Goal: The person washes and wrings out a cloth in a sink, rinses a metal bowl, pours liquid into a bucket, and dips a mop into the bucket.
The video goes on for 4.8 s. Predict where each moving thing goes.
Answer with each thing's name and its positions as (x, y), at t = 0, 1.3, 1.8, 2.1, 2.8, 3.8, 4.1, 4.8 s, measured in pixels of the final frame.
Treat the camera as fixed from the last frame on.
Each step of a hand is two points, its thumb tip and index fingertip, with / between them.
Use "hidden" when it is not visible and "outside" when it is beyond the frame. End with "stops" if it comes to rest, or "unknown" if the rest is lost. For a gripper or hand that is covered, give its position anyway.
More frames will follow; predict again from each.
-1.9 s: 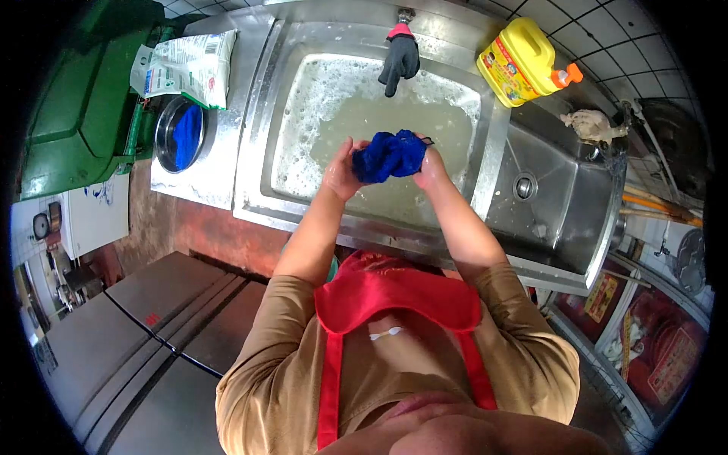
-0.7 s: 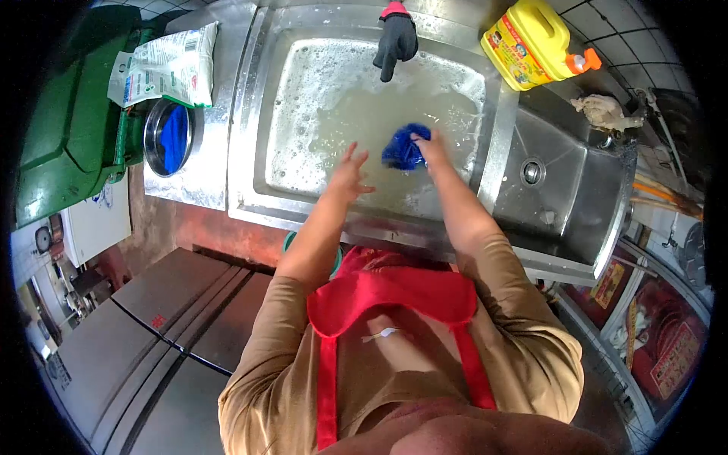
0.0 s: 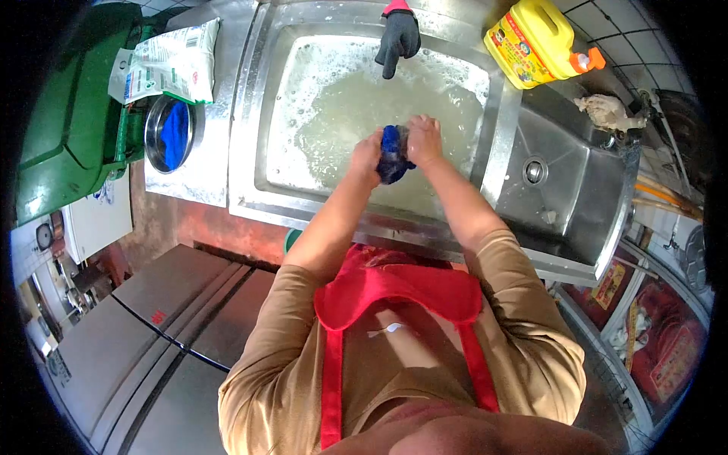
blue cloth: (392, 154) (384, 144) (365, 154) (394, 144) (358, 151) (367, 153) (394, 145) (367, 174)
left hand: (377, 131)/(386, 136) (363, 138)/(359, 136) (360, 133)/(374, 130) (368, 133)/(369, 135) (359, 135)/(372, 131) (356, 133)/(370, 134) (371, 127)/(375, 130) (357, 130)/(375, 139)
right hand: (409, 134)/(410, 122) (399, 144)/(404, 126) (366, 142)/(377, 137) (420, 127)/(421, 118) (358, 141)/(367, 137) (347, 158)/(365, 158) (421, 132)/(424, 124) (362, 147)/(354, 159)

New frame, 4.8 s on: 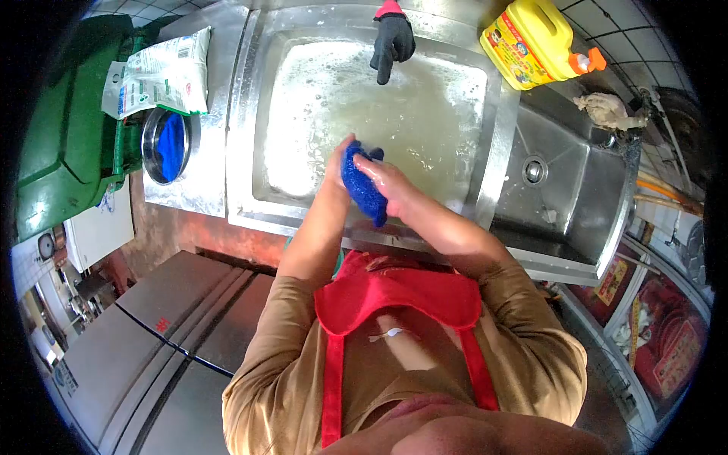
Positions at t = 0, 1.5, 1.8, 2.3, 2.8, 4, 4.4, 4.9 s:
blue cloth: (364, 182) (365, 160) (393, 146) (379, 160) (390, 157) (382, 155) (358, 185) (385, 150)
left hand: (353, 137)/(371, 145) (359, 135)/(367, 140) (365, 133)/(356, 135) (358, 128)/(385, 129) (370, 142)/(361, 142) (368, 164)/(347, 146) (343, 145)/(362, 151) (365, 140)/(349, 130)
right hand: (358, 157)/(350, 168) (365, 144)/(378, 150) (415, 140)/(415, 127) (390, 140)/(377, 139) (413, 140)/(418, 123) (415, 134)/(417, 132) (353, 180)/(352, 168) (409, 134)/(413, 128)

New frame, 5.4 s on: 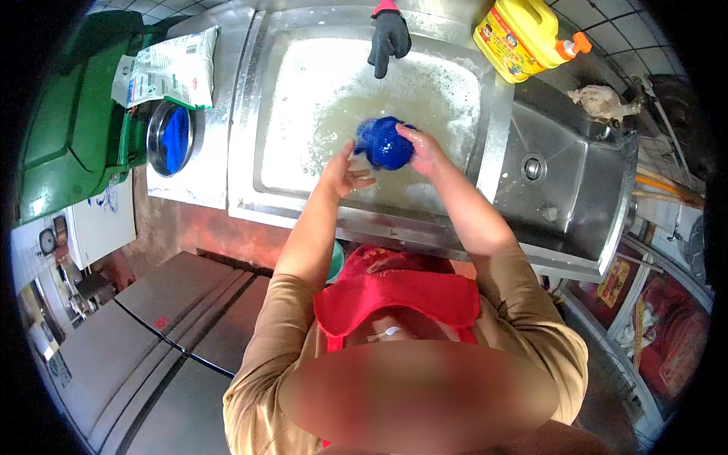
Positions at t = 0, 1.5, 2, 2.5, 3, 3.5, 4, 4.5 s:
blue cloth: (386, 143) (409, 118) (393, 127) (377, 128) (351, 128) (337, 149) (335, 135) (324, 123)
left hand: (354, 142)/(353, 148) (410, 165)/(397, 140) (342, 111)/(389, 116) (315, 137)/(356, 123) (291, 132)/(321, 108) (260, 138)/(296, 101) (280, 167)/(272, 97) (322, 114)/(322, 69)
right hand: (398, 124)/(389, 128) (396, 98)/(401, 85) (423, 74)/(395, 61) (407, 58)/(364, 42) (404, 109)/(368, 58) (408, 103)/(389, 131) (393, 116)/(366, 84) (414, 72)/(380, 52)

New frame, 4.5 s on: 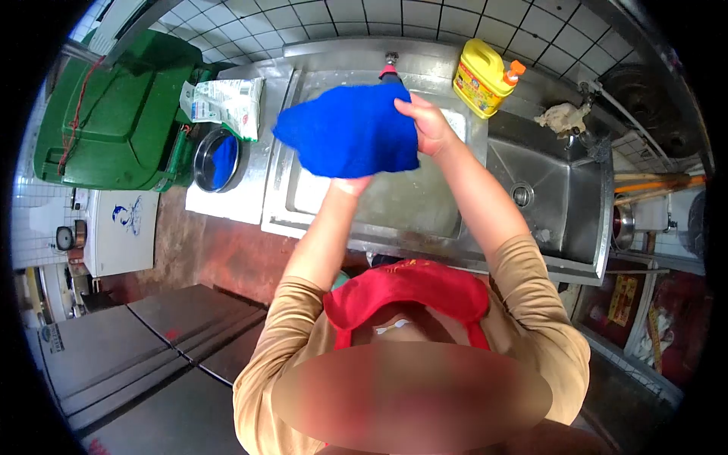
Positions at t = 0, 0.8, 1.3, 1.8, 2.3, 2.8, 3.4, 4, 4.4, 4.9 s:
blue cloth: (350, 131) (459, 123) (493, 108) (471, 120) (423, 133) (374, 140) (364, 152) (375, 140) (375, 153) (400, 174)
left hand: (350, 124)/(349, 103) (485, 129)/(485, 112) (513, 109)/(509, 98) (473, 106)/(484, 94) (398, 129)/(405, 102) (361, 128)/(386, 114) (387, 149)/(384, 126) (339, 155)/(351, 147) (361, 154)/(376, 147) (385, 169)/(390, 166)
right hand: (397, 100)/(380, 92) (526, 66)/(529, 62) (508, 57)/(504, 64) (460, 116)/(477, 89) (390, 150)/(401, 115) (349, 172)/(349, 135) (367, 120)/(364, 105) (420, 91)/(386, 97) (360, 152)/(374, 151) (407, 148)/(416, 149)

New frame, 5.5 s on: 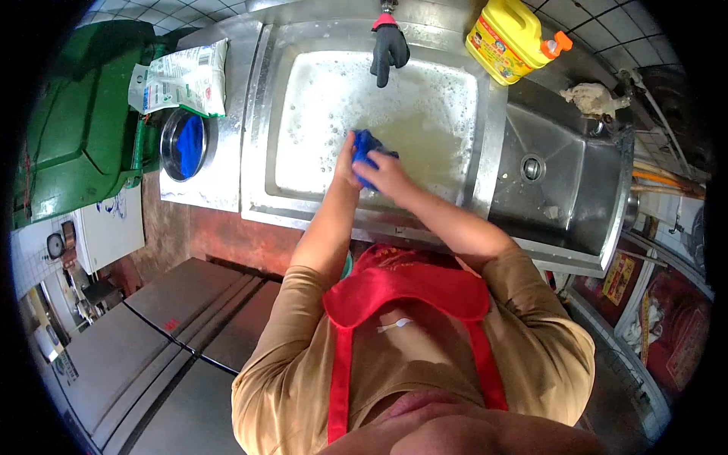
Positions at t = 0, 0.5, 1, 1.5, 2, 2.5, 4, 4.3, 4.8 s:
blue cloth: (367, 156) (364, 144) (386, 135) (377, 136) (382, 135) (395, 146) (378, 146) (367, 142) (405, 150)
left hand: (351, 134)/(373, 135) (359, 130)/(370, 123) (363, 115)/(388, 116) (364, 121)/(388, 117) (387, 134)/(387, 124) (381, 157)/(368, 141) (364, 137)/(382, 132) (348, 132)/(370, 135) (375, 153)/(367, 149)
right hand: (358, 166)/(365, 165) (351, 154)/(358, 132) (400, 109)/(390, 108) (381, 120)/(388, 118) (385, 113)/(388, 105) (426, 137)/(438, 134) (371, 136)/(378, 134) (357, 164)/(359, 149) (416, 136)/(424, 129)

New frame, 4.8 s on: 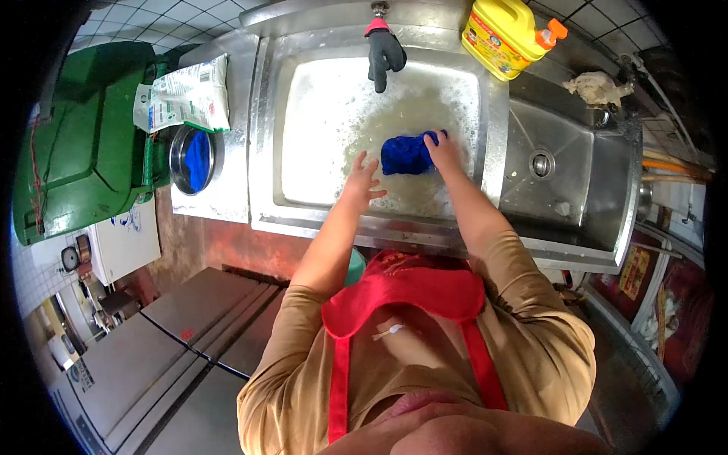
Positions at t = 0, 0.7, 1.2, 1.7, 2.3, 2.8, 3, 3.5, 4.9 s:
blue cloth: (409, 154) (391, 159) (381, 157) (397, 159) (373, 167) (395, 152) (377, 153) (375, 151) (393, 154)
left hand: (377, 160)/(371, 155) (374, 145)/(383, 142) (357, 146)/(368, 152) (381, 145)/(383, 140) (353, 147)/(379, 148) (378, 146)/(374, 145) (372, 153)/(361, 153) (360, 149)/(373, 145) (367, 149)/(360, 149)
right hand: (419, 139)/(428, 132) (399, 138)/(405, 134) (382, 159)/(370, 142) (412, 139)/(410, 133) (371, 150)/(365, 159) (414, 140)/(417, 127) (399, 149)/(398, 140) (374, 148)/(386, 144) (408, 141)/(414, 131)

